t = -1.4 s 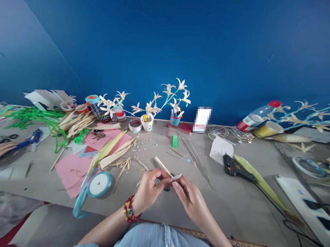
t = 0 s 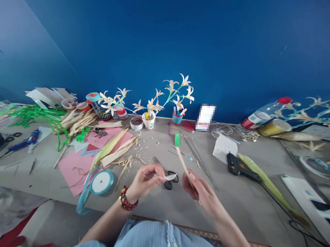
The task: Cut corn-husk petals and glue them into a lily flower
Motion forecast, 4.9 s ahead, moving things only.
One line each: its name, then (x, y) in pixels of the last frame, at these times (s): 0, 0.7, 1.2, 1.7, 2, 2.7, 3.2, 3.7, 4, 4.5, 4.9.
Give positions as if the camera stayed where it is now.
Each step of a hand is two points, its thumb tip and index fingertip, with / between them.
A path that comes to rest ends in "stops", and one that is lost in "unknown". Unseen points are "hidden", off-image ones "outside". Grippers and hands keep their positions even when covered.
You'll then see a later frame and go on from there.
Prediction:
small corn-husk petal: (171, 177) (173, 186) (169, 174) (173, 177) (169, 189) (172, 176) (174, 188) (171, 178) (170, 180) (166, 174) (171, 176)
wooden stick: (186, 172) (169, 186) (210, 185) (168, 180) (167, 188) (169, 178) (169, 188) (175, 178) (166, 182) (220, 189) (196, 168)
left hand: (165, 178)/(162, 180) (170, 188)/(170, 191) (165, 179)/(162, 179) (167, 181)/(165, 183) (168, 192)/(167, 192) (165, 180)/(163, 180) (167, 190)/(166, 190) (166, 181)/(162, 181) (167, 185)/(165, 186) (162, 178)/(159, 179) (165, 178)/(163, 179)
right hand: (189, 179)/(186, 193) (174, 187)/(180, 208) (200, 188)/(203, 211) (170, 181)/(179, 198) (171, 188)/(182, 208) (172, 184)/(176, 194) (171, 190)/(182, 209) (180, 182)/(183, 196) (170, 182)/(178, 202) (206, 184)/(205, 212) (198, 173)/(198, 170)

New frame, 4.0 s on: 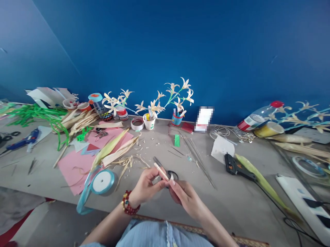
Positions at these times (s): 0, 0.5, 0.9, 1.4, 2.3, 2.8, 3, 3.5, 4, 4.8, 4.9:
small corn-husk petal: (172, 178) (167, 172) (173, 174) (176, 179) (170, 177) (171, 177) (171, 177) hidden hidden (173, 176) (176, 175)
wooden stick: (168, 180) (219, 187) (196, 168) (199, 172) stops
left hand: (169, 182)/(166, 184) (164, 176)/(161, 178) (167, 176)/(165, 178) (170, 182)/(175, 189) (167, 180)/(167, 186) (162, 183)/(165, 187) (163, 182)/(165, 187) (162, 182)/(163, 186) (162, 182)/(164, 186) (164, 179)/(165, 183) (163, 176)/(166, 180)
right hand: (171, 179)/(179, 200) (206, 181)/(205, 209) (198, 172)/(197, 170) (176, 178)/(177, 182) (176, 179)/(175, 182) (183, 175)/(182, 179) (179, 181)/(176, 179) (184, 174)/(182, 175) (185, 173)/(184, 175) (180, 179)/(179, 183) (183, 177)/(183, 182)

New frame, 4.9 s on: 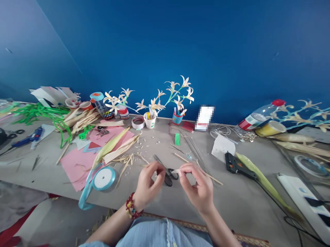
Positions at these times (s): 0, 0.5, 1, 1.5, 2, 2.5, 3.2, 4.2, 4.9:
small corn-husk petal: (176, 172) (181, 171) (175, 172) (172, 170) (171, 170) (171, 170) (182, 167) (153, 145) hidden
left hand: (163, 173)/(166, 177) (164, 171)/(165, 177) (167, 174)/(167, 181) (165, 172)/(164, 179) (168, 171)/(168, 177) (165, 171)/(165, 178) (162, 172)/(161, 179) (155, 169)/(155, 176) (158, 171)/(157, 177)
right hand: (183, 173)/(182, 178) (184, 173)/(184, 178) (183, 172)/(182, 175) (178, 174)/(177, 173) (176, 172)/(175, 176) (179, 171)/(179, 174) (183, 169)/(180, 167) (158, 143)/(156, 145) (152, 141)/(146, 140)

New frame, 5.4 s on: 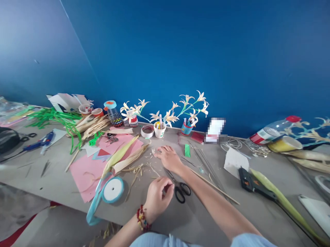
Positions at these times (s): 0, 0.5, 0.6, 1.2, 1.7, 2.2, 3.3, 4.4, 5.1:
large dried corn husk: (129, 160) (129, 160) (129, 160) (129, 160) (129, 160) (129, 160) (153, 178) (156, 188) (160, 190)
left hand: (170, 185)/(170, 192) (173, 188)/(173, 195) (174, 188)/(174, 195) (185, 222)/(184, 215) (193, 243)/(186, 229) (125, 165)/(125, 164) (146, 187)/(143, 193) (147, 187)/(145, 192) (152, 192)/(149, 196)
right hand: (160, 157)/(153, 155) (178, 162)/(169, 158) (177, 165)/(168, 162) (168, 223)/(157, 201) (177, 219)/(165, 224) (201, 202)/(196, 210) (164, 197)/(162, 191) (167, 193)/(169, 190) (175, 192)/(180, 194)

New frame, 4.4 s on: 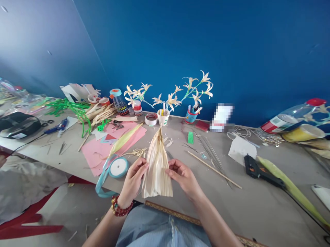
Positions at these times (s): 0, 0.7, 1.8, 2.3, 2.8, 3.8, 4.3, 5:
large dried corn husk: (157, 168) (161, 169) (164, 178) (159, 171) (165, 176) (165, 175) (157, 177) (137, 138)
narrow corn-husk strip: hidden hidden hidden hidden hidden hidden (182, 171) (198, 169)
left hand: (148, 163)/(147, 169) (152, 168)/(150, 171) (160, 171)/(164, 164) (175, 179)/(171, 166) (168, 170)/(168, 173) (168, 176)/(168, 179) (165, 183)/(163, 183) (149, 144)/(146, 138)
right hand: (167, 169)/(169, 168) (174, 168)/(179, 172) (172, 176)/(169, 179) (176, 177)/(172, 178) (176, 174)/(176, 181) (176, 176)/(178, 181) (186, 167)/(187, 172) (197, 174)/(196, 175)

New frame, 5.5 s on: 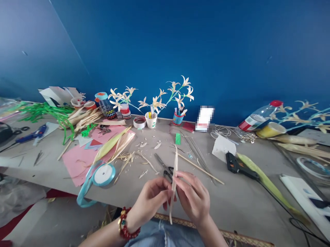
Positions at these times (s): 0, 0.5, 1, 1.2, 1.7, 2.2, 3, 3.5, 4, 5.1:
wooden stick: (200, 169) (200, 169) (200, 169) (200, 169) (200, 169) (200, 169) (200, 169) (200, 169) (183, 159) (171, 157)
narrow corn-husk strip: (174, 180) (179, 168) (188, 172) (187, 173) (194, 175) (205, 194) (197, 179) (184, 168) (189, 159) (185, 153)
left hand: (174, 189)/(171, 194) (167, 190)/(169, 196) (169, 184)/(168, 191) (168, 183)/(167, 189) (167, 184)/(165, 186) (168, 187)/(166, 197) (166, 182)/(166, 189) (163, 175)/(162, 182) (166, 163)/(165, 168) (169, 162)/(167, 164)
right hand: (181, 184)/(173, 179) (174, 184)/(174, 189) (176, 182)/(174, 187) (176, 183)/(175, 188) (174, 182)/(174, 187) (179, 191)/(175, 192) (174, 186)/(176, 194) (195, 170)/(193, 169) (191, 165)/(189, 167) (173, 159)/(172, 170)

